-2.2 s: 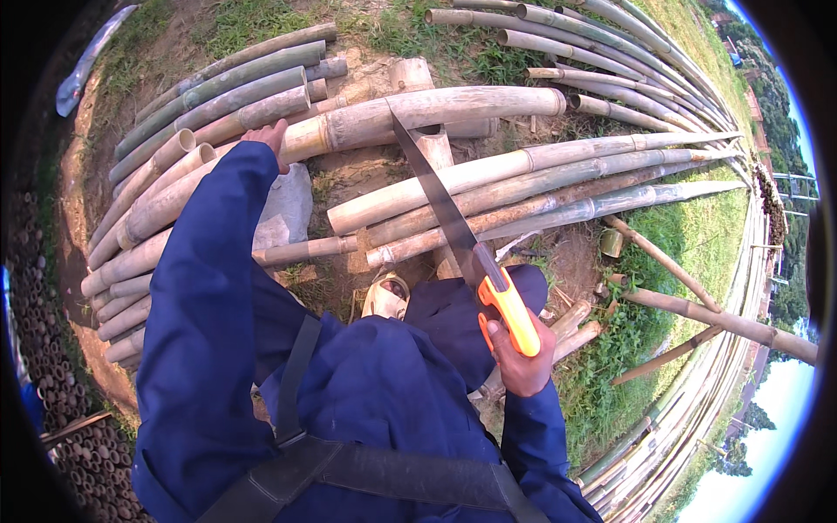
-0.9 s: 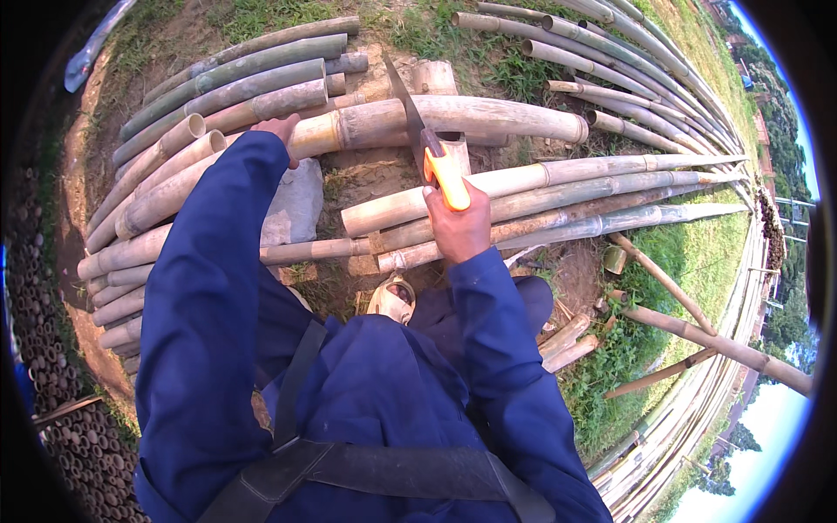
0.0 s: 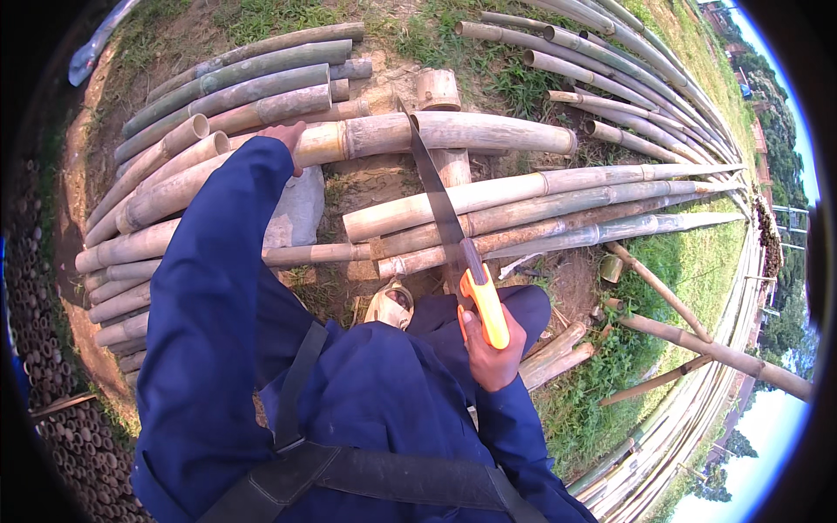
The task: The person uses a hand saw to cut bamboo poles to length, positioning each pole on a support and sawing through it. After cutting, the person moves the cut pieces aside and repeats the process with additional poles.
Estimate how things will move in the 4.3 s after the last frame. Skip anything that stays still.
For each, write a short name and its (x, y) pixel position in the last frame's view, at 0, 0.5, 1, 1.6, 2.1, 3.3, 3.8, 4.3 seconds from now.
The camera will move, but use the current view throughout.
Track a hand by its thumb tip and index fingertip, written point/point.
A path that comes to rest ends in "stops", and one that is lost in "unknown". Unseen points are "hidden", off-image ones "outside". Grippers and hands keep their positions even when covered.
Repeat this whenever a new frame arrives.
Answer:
hand saw with orange handle: (454, 235) (449, 220) (488, 173) (488, 179) (440, 164) (436, 245) (432, 214) (438, 219)
thick tan bamboo pole: (255, 154) (257, 149) (244, 163) (243, 162) (247, 167) (237, 157) (177, 176) (165, 122)
short thick bamboo tube: (497, 132) (484, 147) stops
left hand: (298, 171)/(301, 132) (298, 164)/(301, 127) (313, 168)/(319, 124) (295, 176)/(302, 131) (292, 180)/(298, 137) (277, 166)/(279, 124) (218, 183)/(225, 133) (180, 129)/(183, 91)
right hand: (464, 306)/(469, 290) (456, 289)/(461, 279) (487, 257)/(490, 263) (479, 262)/(484, 272) (432, 244)/(442, 229) (432, 322)/(440, 316) (451, 320)/(455, 319) (450, 337)/(457, 332)

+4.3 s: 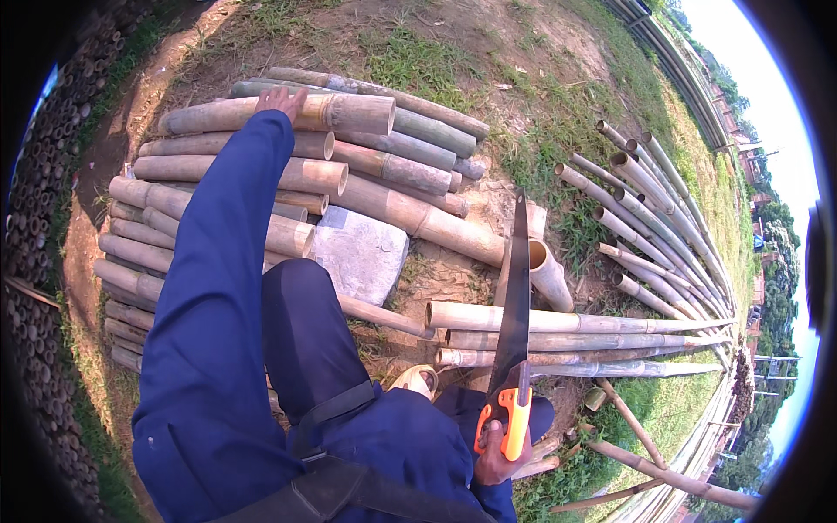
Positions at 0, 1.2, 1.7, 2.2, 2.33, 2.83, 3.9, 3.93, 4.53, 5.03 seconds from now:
hand saw with orange handle: (514, 333) (531, 333) (538, 334) (527, 324) (529, 328) (538, 338) (539, 440) (539, 436) (551, 428) (551, 428)
thick tan bamboo pole: (275, 112) (263, 119) (263, 119) (267, 119) (263, 117) (214, 114) stops
left hand: (286, 129)/(306, 93) (309, 205)/(314, 186) (300, 216)/(326, 167) (382, 171)/(384, 143) (372, 170)/(371, 141) (323, 140)/(345, 122) (465, 254)/(471, 217) (459, 259)/(468, 224) (415, 267)/(422, 238) (425, 262)/(426, 242)
right hand: (498, 423)/(501, 421) (513, 421)/(516, 416) (514, 421)/(520, 417) (512, 418)/(515, 417) (511, 416)/(518, 407) (515, 424)/(518, 427) (506, 446)/(513, 447) (502, 443)/(509, 444) (562, 397)/(563, 395) (551, 271)/(505, 270)

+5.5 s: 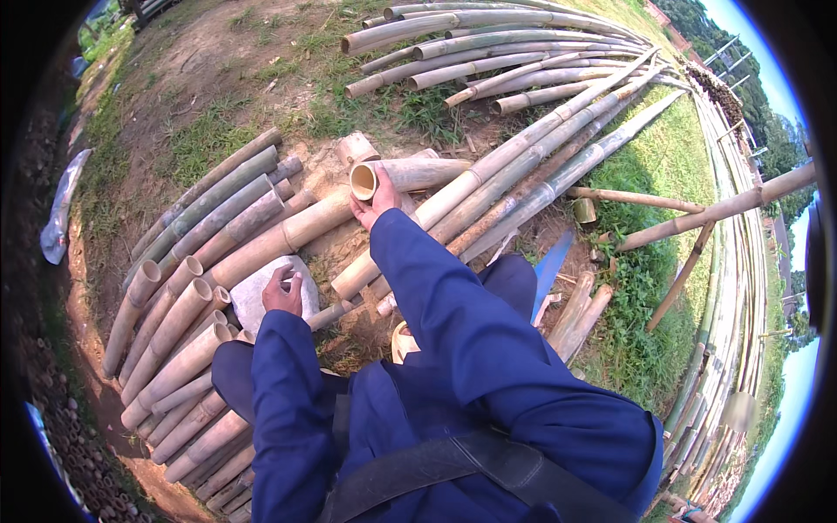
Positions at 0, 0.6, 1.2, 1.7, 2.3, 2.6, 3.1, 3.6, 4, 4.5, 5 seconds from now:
short thick bamboo tube: (411, 175) (570, 191) (605, 348) (582, 353) (589, 345) stops
long pale bamboo pole: (477, 174) (477, 174) (477, 174) (477, 174) (477, 174) (477, 174) (469, 178) (469, 178) (438, 138) (369, 179) (400, 160)
thin bamboo measuring stick: (318, 320) (318, 320) (318, 320) (318, 320) (318, 320) (318, 320) (318, 320) (318, 320) (318, 320) (318, 320) (237, 368)
left hand: (295, 275)/(288, 265) (285, 278)/(282, 271) (281, 278)/(279, 271) (281, 287)/(275, 278) (320, 281)/(316, 273) (328, 272)/(317, 263) (355, 273)/(334, 261) (377, 279)/(356, 264) (329, 244)/(306, 224) (267, 289)/(249, 258) (238, 350)/(222, 343)
right hand: (378, 161)/(367, 173) (559, 229)/(522, 215) (580, 385)/(574, 383) (545, 387)/(559, 394) (494, 288)/(527, 270) (484, 293)/(491, 269) (482, 293)/(485, 280) (482, 293)/(486, 280) (484, 294)/(488, 281) (484, 291)/(488, 270) (337, 317)/(314, 291)

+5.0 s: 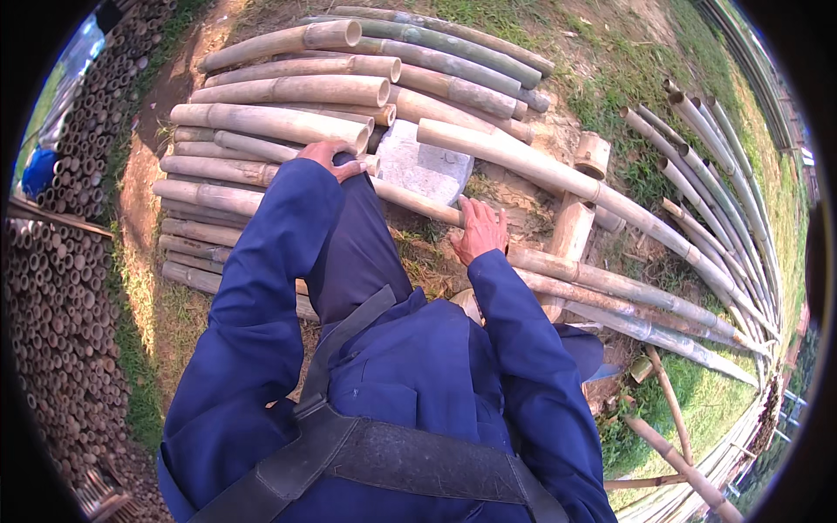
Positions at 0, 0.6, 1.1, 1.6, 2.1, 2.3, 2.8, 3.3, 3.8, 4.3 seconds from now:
thin bamboo measuring stick: (360, 180) (388, 131) (537, 180) (532, 164) (507, 153) (494, 148) (484, 145) (490, 149) stops
pale bamboo section: (268, 122) (268, 122) (268, 122) (268, 122) (268, 122) (268, 122) (257, 122) (243, 125) (235, 135) (234, 145)
left hand: (364, 167)/(354, 147) (383, 154)/(388, 104) (527, 194)/(531, 168) (521, 182)/(518, 155) (523, 174)/(521, 152) (524, 178)/(525, 155) (373, 135)/(365, 110) (327, 141)/(318, 120) (286, 134)/(247, 124) (272, 150)/(256, 175)
right hand: (457, 235)/(466, 199) (548, 213)/(553, 196) (650, 291)/(658, 268) (648, 249)/(653, 225) (576, 197)/(586, 162) (562, 192)/(567, 163) (566, 201)/(574, 166) (572, 199)/(576, 171) stops

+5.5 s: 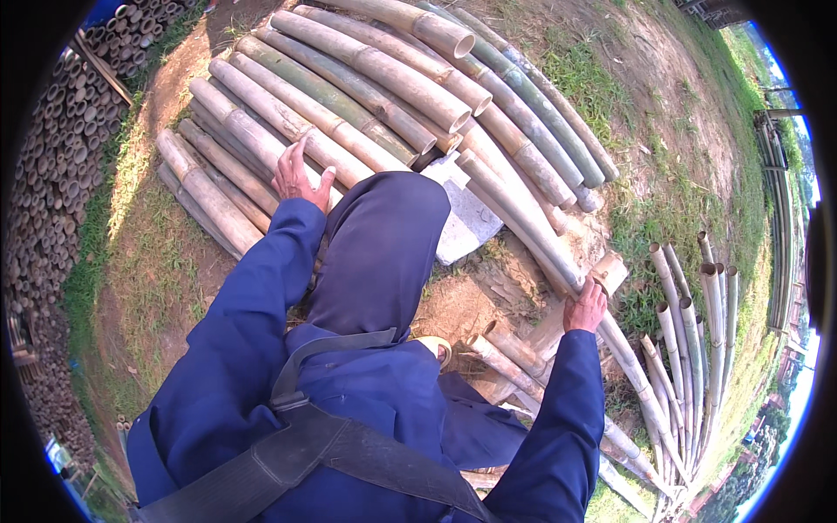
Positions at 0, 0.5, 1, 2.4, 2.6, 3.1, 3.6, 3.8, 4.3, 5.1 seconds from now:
tan bamboo section: (373, 68) (373, 68) (374, 63) (234, 191) (230, 202) (216, 190) stops
grey-green bamboo section: (347, 89) (347, 89) (347, 89) (347, 89) (347, 89) (347, 89) (337, 79) (330, 80) (233, 150) (237, 150)
yellowish bamboo section: hidden hidden hidden (378, 91) (378, 91) (378, 91) (378, 91) (378, 91) (378, 91) (358, 83)
left hand: (330, 173)/(305, 142) (412, 110)/(395, 94) (435, 83)/(388, 98) (277, 206)/(253, 223) (284, 221)/(244, 224) (391, 115)/(360, 116) (403, 109)/(371, 122) (374, 97)/(356, 117) (286, 182)/(258, 194) (430, 109)/(393, 123)

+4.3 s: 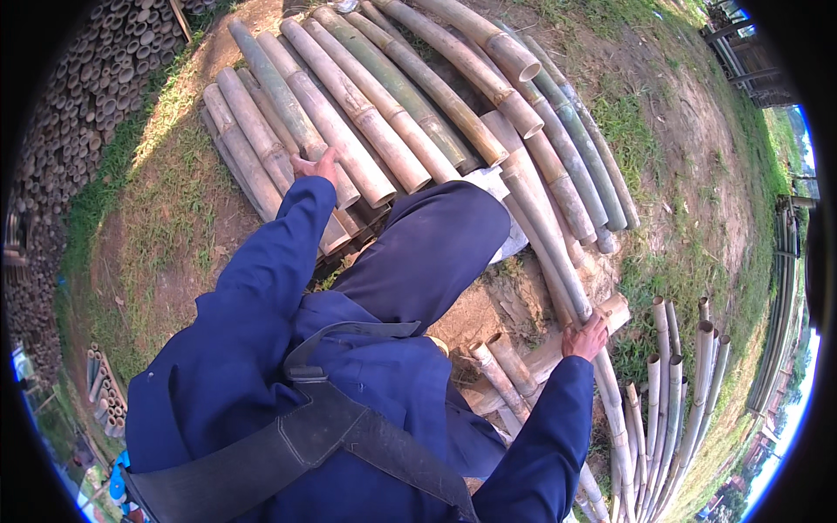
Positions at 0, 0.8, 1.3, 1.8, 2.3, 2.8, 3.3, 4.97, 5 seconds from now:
yellowish bamboo section: (425, 85) (422, 79) (409, 72) (277, 136) (273, 125) stops
slender pale bamboo section: (382, 102) (382, 102) (382, 102) (382, 102) (382, 102) (380, 93) (321, 100) (294, 116) (294, 116)
left hand: (333, 153)/(300, 157) (481, 121)/(443, 125) (441, 91)/(423, 99) (324, 158)/(280, 161) (405, 157)/(401, 123) (459, 185)/(471, 169) (322, 208)/(335, 180) (376, 138)/(353, 107) (387, 130)/(363, 101)

